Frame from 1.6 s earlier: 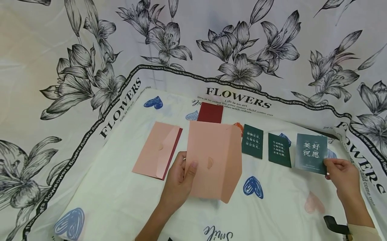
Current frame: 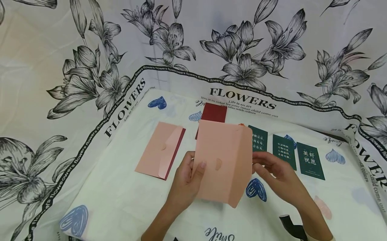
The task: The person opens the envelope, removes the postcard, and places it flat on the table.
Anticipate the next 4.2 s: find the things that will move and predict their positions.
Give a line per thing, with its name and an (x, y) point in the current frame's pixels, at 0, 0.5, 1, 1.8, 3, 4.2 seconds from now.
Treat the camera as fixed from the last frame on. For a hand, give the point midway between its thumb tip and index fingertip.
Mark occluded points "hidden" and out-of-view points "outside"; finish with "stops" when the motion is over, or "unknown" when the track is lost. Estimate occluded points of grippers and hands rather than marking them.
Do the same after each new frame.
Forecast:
pink envelope: (220, 163) (220, 167) (222, 168) (223, 169) (165, 148) (163, 149)
left hand: (201, 161) (206, 164) (212, 167) (211, 164) (152, 145) (148, 145)
right hand: (250, 161) (238, 170) (237, 173) (238, 173) (233, 170) (227, 163)

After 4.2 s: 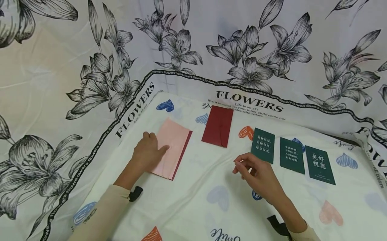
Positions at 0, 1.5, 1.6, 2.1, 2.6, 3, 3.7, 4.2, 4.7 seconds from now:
dark red envelope: (218, 127) (215, 126) (218, 125) (217, 126) (215, 157) (220, 167) (224, 171) (221, 168) (223, 168)
left hand: (156, 146) (175, 154) (175, 155) (183, 156) (202, 163) (206, 162) (212, 167) (207, 163) (202, 161)
right hand: (232, 164) (223, 130) (225, 131) (226, 135) (224, 169) (226, 182) (230, 172) (236, 175) (247, 174)

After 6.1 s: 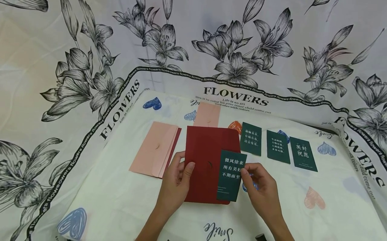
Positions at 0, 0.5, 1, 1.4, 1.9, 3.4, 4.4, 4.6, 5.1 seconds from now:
dark red envelope: (209, 164) (198, 160) (196, 161) (201, 166) (203, 167) (211, 172) (211, 173) (210, 173) (196, 164)
green postcard with three lines of text: (230, 176) (248, 169) (253, 173) (254, 173) (252, 176) (247, 176) stops
left hand: (190, 160) (179, 155) (178, 156) (183, 159) (186, 159) (202, 168) (203, 167) (201, 168) (187, 153)
right hand: (239, 170) (262, 165) (267, 166) (266, 168) (263, 172) (220, 177) (218, 177) (216, 177) (213, 177)

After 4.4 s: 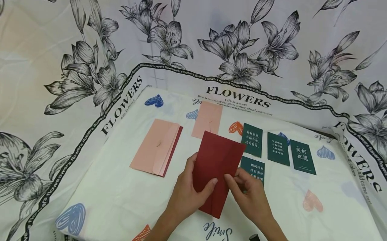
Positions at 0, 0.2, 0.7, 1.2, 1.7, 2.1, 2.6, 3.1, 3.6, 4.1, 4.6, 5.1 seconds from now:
dark red envelope: (217, 173) (216, 173) (202, 163) (159, 135) (154, 142) (154, 145) (157, 146) (153, 146) stops
pink envelope: (207, 120) (207, 120) (207, 120) (207, 120) (207, 120) (207, 120) (207, 120) (207, 122) (206, 118) (215, 124) (226, 157) (247, 176)
left hand: (206, 167) (205, 167) (191, 152) (150, 123) (145, 131) (142, 140) (144, 139) (168, 149) (173, 153) (182, 148) (192, 149) (198, 156)
right hand: (221, 177) (219, 178) (216, 177) (217, 176) (216, 178) (212, 178) (216, 141) (211, 125) (211, 124) (214, 131) (216, 160) (215, 176)

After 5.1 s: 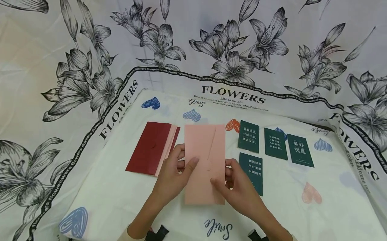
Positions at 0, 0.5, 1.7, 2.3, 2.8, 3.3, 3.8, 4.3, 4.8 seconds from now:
pink envelope: (205, 164) (207, 165) (216, 165) (214, 165) (213, 165) (204, 166) stops
green postcard with four large characters: hidden hidden hidden (232, 175) (237, 171) (274, 160) (292, 171) (284, 179) (282, 179)
left hand: (192, 155) (194, 156) (200, 158) (199, 157) (198, 156) (188, 154) (184, 150) stops
right hand: (210, 173) (216, 171) (227, 172) (232, 172) (247, 167) (289, 160) (308, 167) (298, 175) (295, 178)

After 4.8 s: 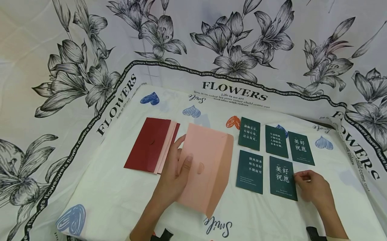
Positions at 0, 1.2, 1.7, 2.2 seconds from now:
pink envelope: (204, 168) (221, 174) stops
left hand: (184, 147) (208, 160) (206, 164) (207, 164)
right hand: (295, 177) (229, 180) stops

